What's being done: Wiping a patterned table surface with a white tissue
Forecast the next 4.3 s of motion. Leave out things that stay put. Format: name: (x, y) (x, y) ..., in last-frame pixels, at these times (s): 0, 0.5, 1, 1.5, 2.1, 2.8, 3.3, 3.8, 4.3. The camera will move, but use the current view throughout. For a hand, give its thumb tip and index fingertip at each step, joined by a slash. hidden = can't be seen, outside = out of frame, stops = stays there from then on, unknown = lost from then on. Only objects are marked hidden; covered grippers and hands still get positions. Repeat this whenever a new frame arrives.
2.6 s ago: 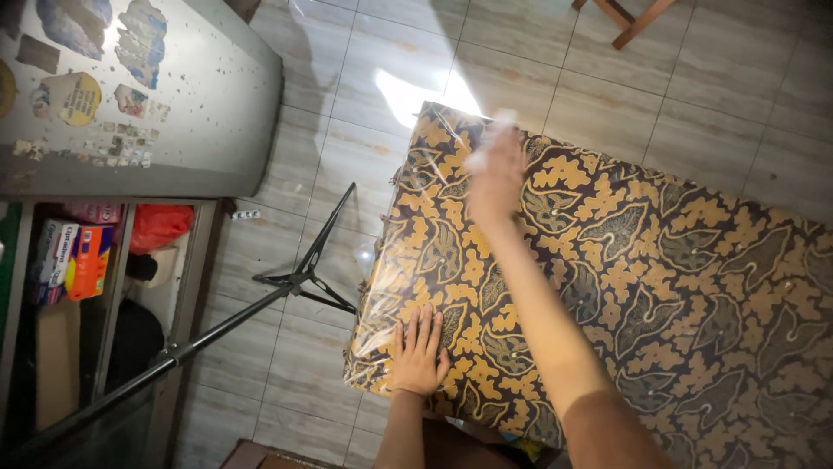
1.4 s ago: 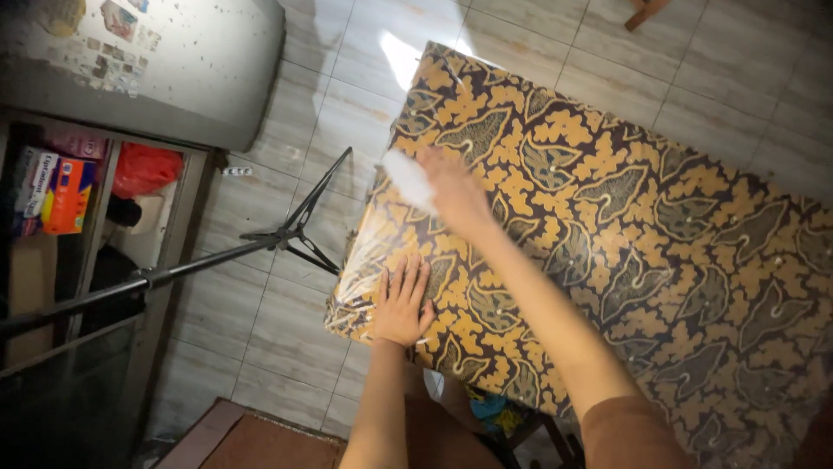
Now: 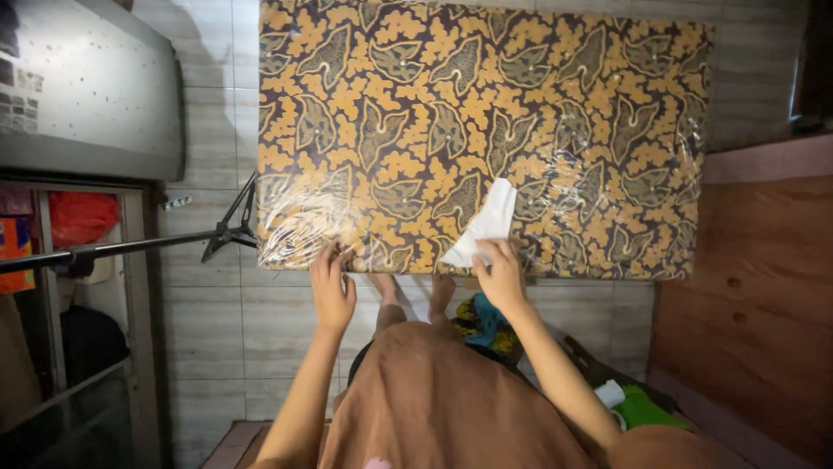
white tissue: (484, 227) (482, 239) (491, 242) (533, 256) (549, 223) (541, 267) (531, 252) (654, 253) (536, 241)
left hand: (349, 277)/(350, 252) (422, 289)/(424, 278) (481, 241)/(470, 243) (513, 239)/(506, 240) (480, 237)/(482, 227) (452, 270)/(457, 262) (465, 262)/(469, 254) (465, 236)/(474, 206) (466, 237)/(472, 208)
right hand: (473, 261)/(476, 242) (485, 280)/(490, 274) (497, 258)/(510, 255) (548, 252)/(555, 238) (566, 228)/(589, 209) (536, 278)/(544, 253) (523, 269)/(538, 245) (618, 264)/(659, 245) (517, 257)/(532, 223)

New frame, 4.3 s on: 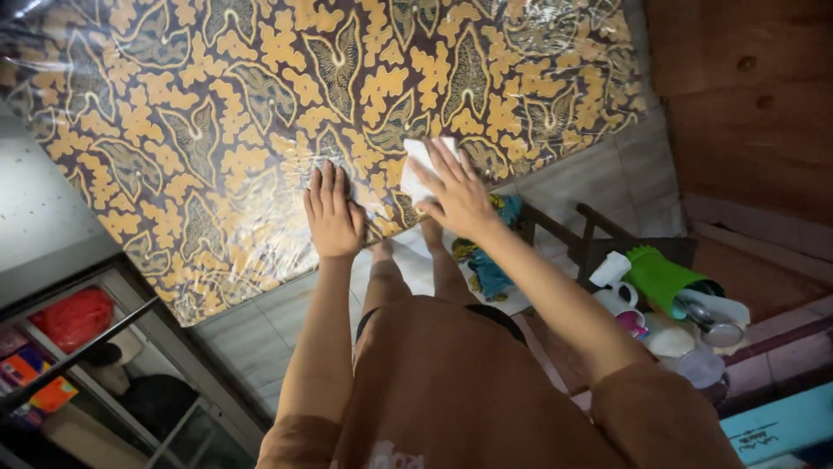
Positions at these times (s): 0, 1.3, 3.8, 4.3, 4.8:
white tissue: (427, 169) (476, 98) (288, 246) (321, 210) (257, 264)
left hand: (352, 202)/(339, 168) (356, 204)/(342, 169) (244, 260)/(173, 268) (257, 270)/(176, 276) (256, 264)/(175, 271)
right hand: (415, 198)/(412, 152) (460, 121)/(474, 70) (223, 279)/(165, 284) (295, 232)/(330, 182) (270, 287)/(245, 256)

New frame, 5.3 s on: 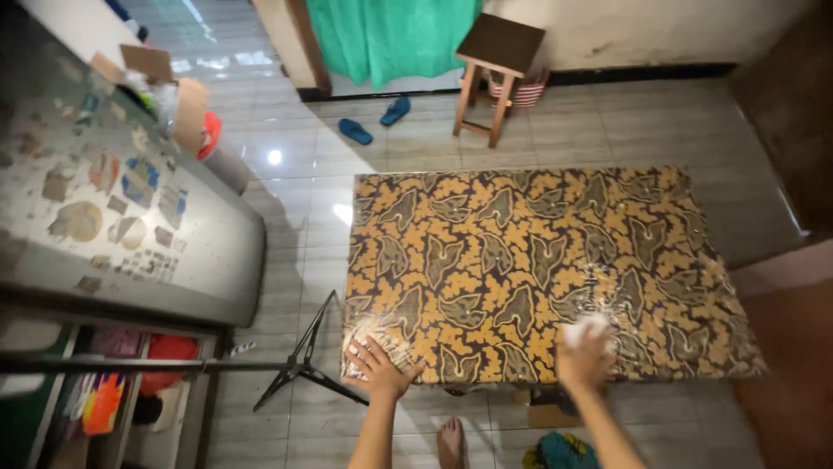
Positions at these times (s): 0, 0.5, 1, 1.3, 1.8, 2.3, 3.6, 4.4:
white tissue: (586, 331) (521, 356) (640, 357) (611, 364) (752, 348) (689, 350) (721, 210) (736, 185)
left hand: (429, 362)/(365, 338) (424, 364)/(362, 341) (389, 364)/(364, 348) (433, 354)/(442, 343) (519, 340)/(515, 346) (563, 323)/(558, 297) (568, 292)/(556, 265) (562, 288)/(557, 263)
right hand: (571, 330)/(590, 325) (507, 375)/(527, 343) (604, 352)/(647, 348) (573, 375)/(610, 357) (718, 344)/(751, 339) (668, 364)/(686, 339) (713, 236)/(726, 209) (721, 206)/(738, 183)

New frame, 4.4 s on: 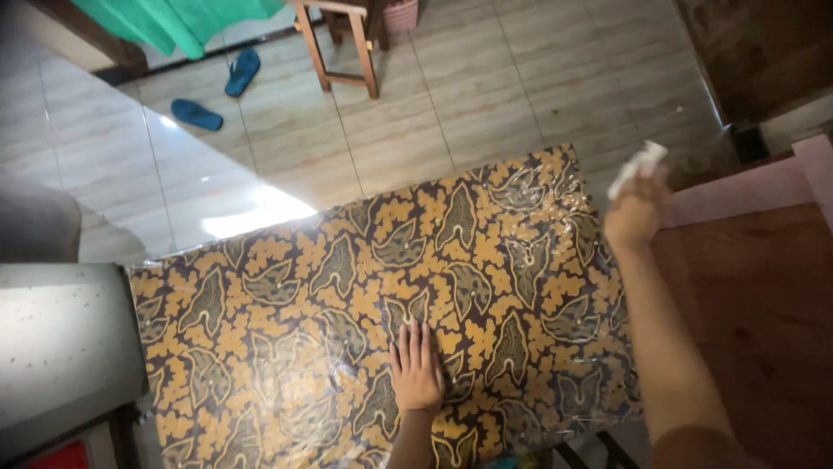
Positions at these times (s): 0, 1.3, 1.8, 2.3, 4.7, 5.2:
white tissue: (638, 169) (355, 310) (614, 176) (378, 313) (352, 331) (203, 377)
right hand: (622, 199)/(641, 166) (357, 315)/(344, 309) (614, 173)/(611, 169) (383, 315)/(380, 319) (352, 331)/(348, 318) (202, 381)/(201, 370)

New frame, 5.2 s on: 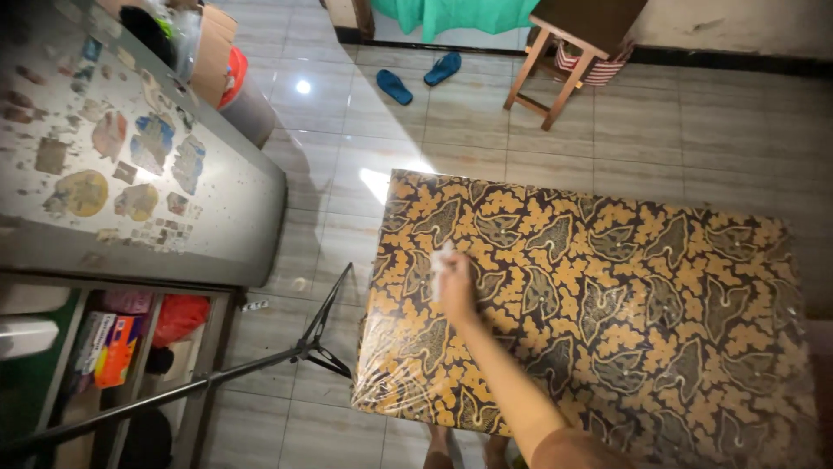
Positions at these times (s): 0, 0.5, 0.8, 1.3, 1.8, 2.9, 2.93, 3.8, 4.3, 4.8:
white tissue: (441, 267) (612, 320) (655, 344) (590, 221) (416, 238) (416, 244) (439, 241) (442, 348) outside outside
right hand: (439, 270)/(443, 261) (616, 319)/(615, 310) (656, 344)/(672, 333) (596, 220)/(595, 211) (418, 230)/(419, 249) (431, 248)/(422, 239) (452, 247)/(443, 238) (454, 354)/(446, 351) outside outside

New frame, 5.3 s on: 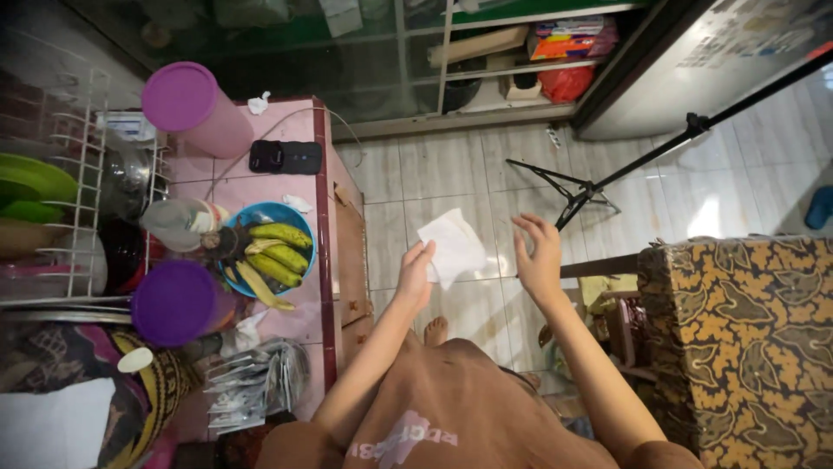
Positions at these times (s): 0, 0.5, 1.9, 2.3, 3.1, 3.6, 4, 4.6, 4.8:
white tissue: (450, 246) (452, 263) (632, 335) (763, 445) outside outside outside outside outside
left hand: (436, 238)/(440, 237) (441, 267)/(435, 242) (608, 321)/(607, 319) (722, 381)/(708, 383) outside outside outside (666, 406)/(691, 402) (669, 406)/(699, 372)
right hand: (513, 234)/(509, 221) (467, 257)/(467, 244) (645, 370)/(680, 348) outside outside outside outside outside outside

